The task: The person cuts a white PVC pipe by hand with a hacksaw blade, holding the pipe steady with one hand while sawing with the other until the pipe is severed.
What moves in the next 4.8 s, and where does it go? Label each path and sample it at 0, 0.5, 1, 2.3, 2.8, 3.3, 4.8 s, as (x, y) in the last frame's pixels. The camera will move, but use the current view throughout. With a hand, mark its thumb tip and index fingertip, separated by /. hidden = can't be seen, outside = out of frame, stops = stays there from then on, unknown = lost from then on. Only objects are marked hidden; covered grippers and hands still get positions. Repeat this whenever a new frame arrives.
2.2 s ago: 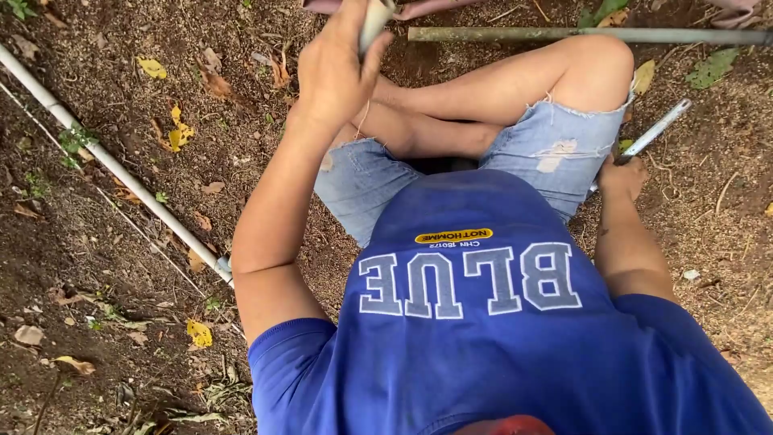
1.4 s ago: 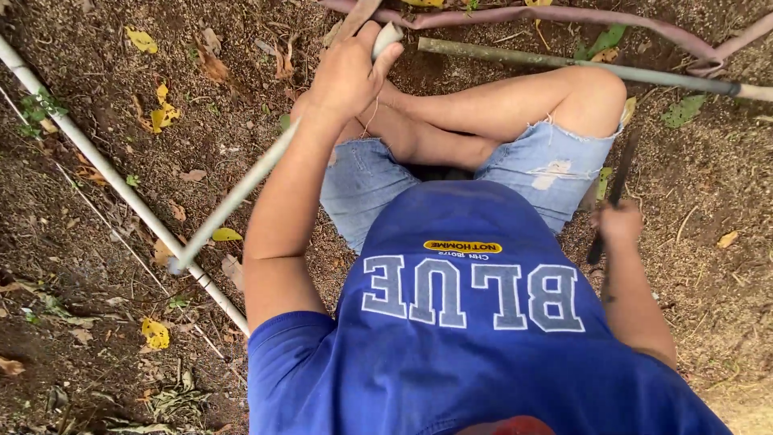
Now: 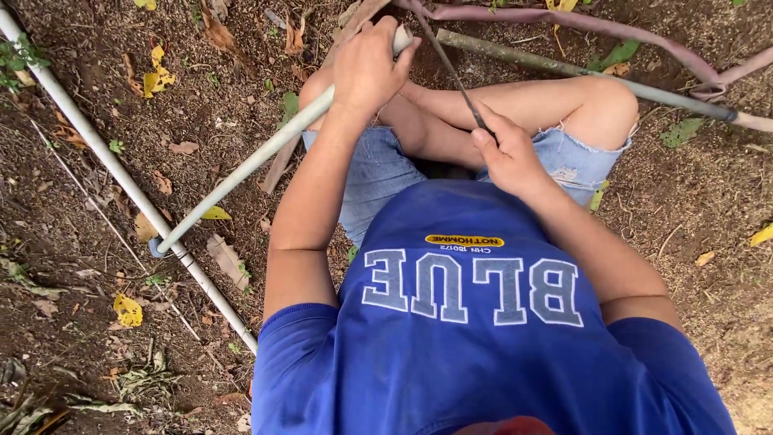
white PVC pipe with blue end fitting: (278, 143) (284, 137) (286, 136) (294, 145) (251, 185) (258, 181) (277, 168)
saw blade with black handle: (454, 75) (437, 78) (433, 82) (447, 75) (458, 58) (455, 48) (444, 40)
left hand: (410, 41)/(389, 47) (405, 46)/(391, 57) (409, 47)/(391, 61) (414, 46)/(388, 47) (419, 39)/(399, 33) (423, 33)/(403, 29) (415, 23)/(395, 15)
right hand: (477, 137)/(474, 102) (479, 147)/(473, 110) (478, 150)/(474, 113) (486, 141)/(483, 106) (492, 123)/(493, 102) (484, 108)/(491, 95) (475, 97)/(479, 81)

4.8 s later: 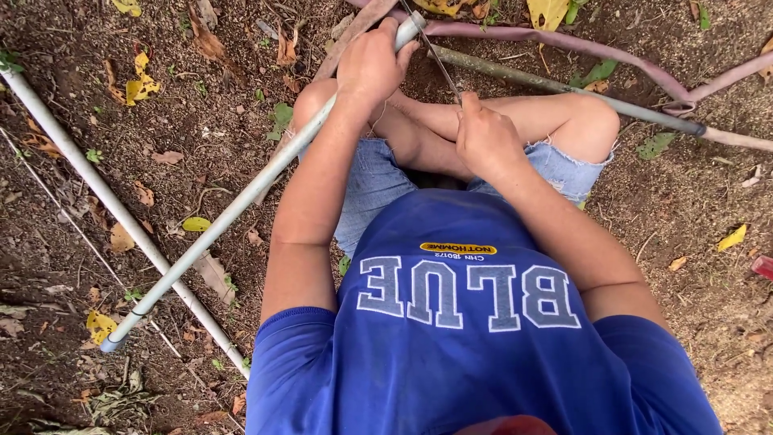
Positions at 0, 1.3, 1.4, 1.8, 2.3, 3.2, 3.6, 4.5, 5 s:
white PVC pipe with blue end fitting: (266, 176) (253, 194) (255, 192) (258, 193) (253, 188) (260, 178) (257, 179) (243, 183) (257, 185)
saw blade with black handle: (438, 62) (438, 44) (444, 50) (440, 48) (442, 52) (430, 46) (430, 37) (430, 25) (434, 37)
right hand: (466, 115)/(469, 102) (466, 108)/(465, 104) (471, 114)/(477, 107) (463, 119)/(472, 102) (464, 113)/(470, 98) (453, 102)/(464, 90) (441, 101)/(463, 90) (459, 90)/(461, 84) (471, 107)/(467, 103)

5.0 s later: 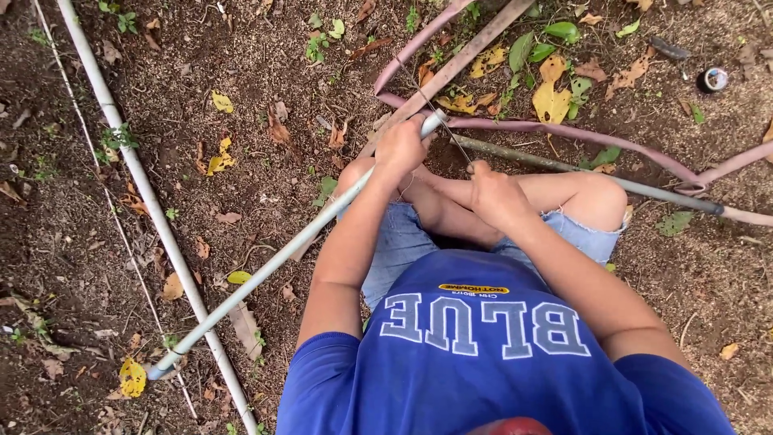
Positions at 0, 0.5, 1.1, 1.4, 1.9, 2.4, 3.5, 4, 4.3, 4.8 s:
saw blade with black handle: (447, 128) (457, 147) (448, 140) (455, 152) (453, 149) (449, 142) (444, 128) (449, 131) (443, 120) (445, 125)
right hand: (479, 179)/(476, 177) (483, 191)/(484, 179) (471, 186)/(473, 177) (480, 197)/(480, 186) (476, 194)/(477, 185) (473, 185)/(474, 176) (471, 177)/(468, 174) stops

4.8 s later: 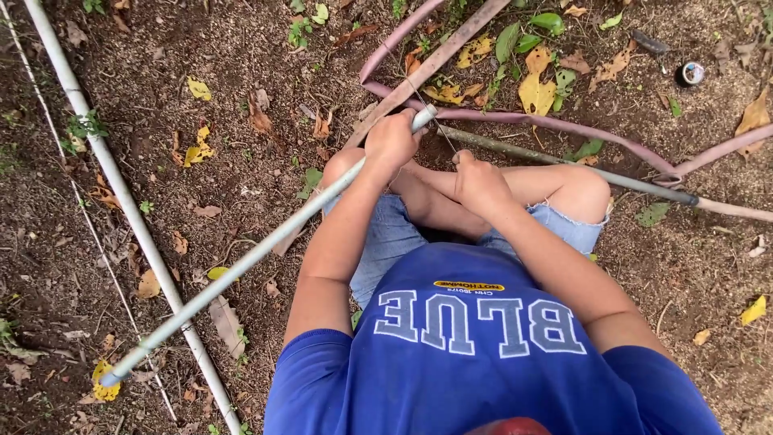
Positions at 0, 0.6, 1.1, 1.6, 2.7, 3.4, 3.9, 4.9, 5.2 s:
saw blade with black handle: (435, 120) (442, 132) (440, 131) (440, 128) (438, 120) (436, 118) (437, 121) (444, 137) (438, 120)
right hand: (462, 170)/(459, 167) (468, 183)/(468, 176) (464, 179)/(465, 175) (467, 180)/(467, 176) (464, 170)/(462, 166) (462, 168)/(457, 165) (461, 167)/(459, 165) (469, 187)/(468, 183) (462, 165)/(461, 161)

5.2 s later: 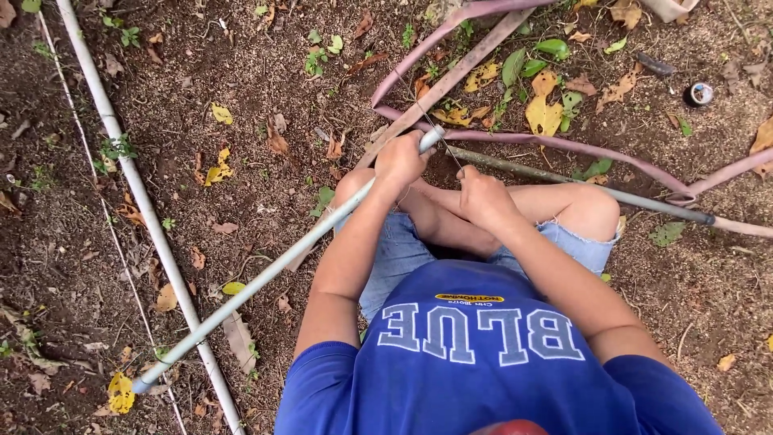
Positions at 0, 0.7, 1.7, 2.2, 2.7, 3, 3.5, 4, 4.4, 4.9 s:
white PVC pipe with blue end fitting: (290, 256) (282, 250) (283, 257) (294, 253) (296, 253) (291, 252) (296, 252) (301, 250) (301, 244) (304, 250)
right hand: (466, 182)/(465, 179) (469, 185)/(468, 183) (462, 180)/(464, 177) (464, 185)/(462, 182) (470, 193)/(470, 190) (461, 177)/(461, 173) (461, 183)/(461, 181) (463, 193)/(464, 190) (416, 191)/(456, 178) (461, 196)/(462, 192)

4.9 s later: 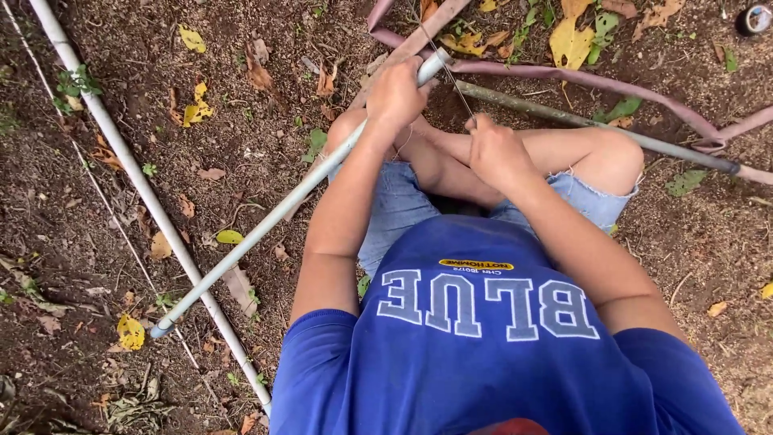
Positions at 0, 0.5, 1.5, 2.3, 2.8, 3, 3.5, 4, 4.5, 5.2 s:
white PVC pipe with blue end fitting: (300, 192) (292, 194) (276, 196) (290, 201) (285, 198) (273, 194) (277, 205) (284, 207) (295, 203) (302, 183)
saw blade with black handle: (453, 80) (460, 82) (458, 76) (457, 71) (455, 82) (453, 64) (454, 78) (447, 65) (449, 69) (463, 80)
left hand: (430, 81)/(418, 81) (433, 81)/(425, 66) (442, 90)/(430, 80) (439, 77)/(427, 70) (435, 80)/(423, 70) (438, 86)/(428, 77) (432, 85)/(423, 76) (434, 82)/(425, 72) (444, 80)/(424, 64) (427, 79)/(424, 62)
right hand: (475, 133)/(476, 128) (485, 134)/(482, 135) (478, 133)/(479, 128) (478, 131)/(480, 125) (477, 134)/(477, 129) (477, 116)/(473, 114) (472, 133)/(475, 129) (475, 139)/(473, 127) (477, 126)/(472, 125) (490, 123)/(470, 137)

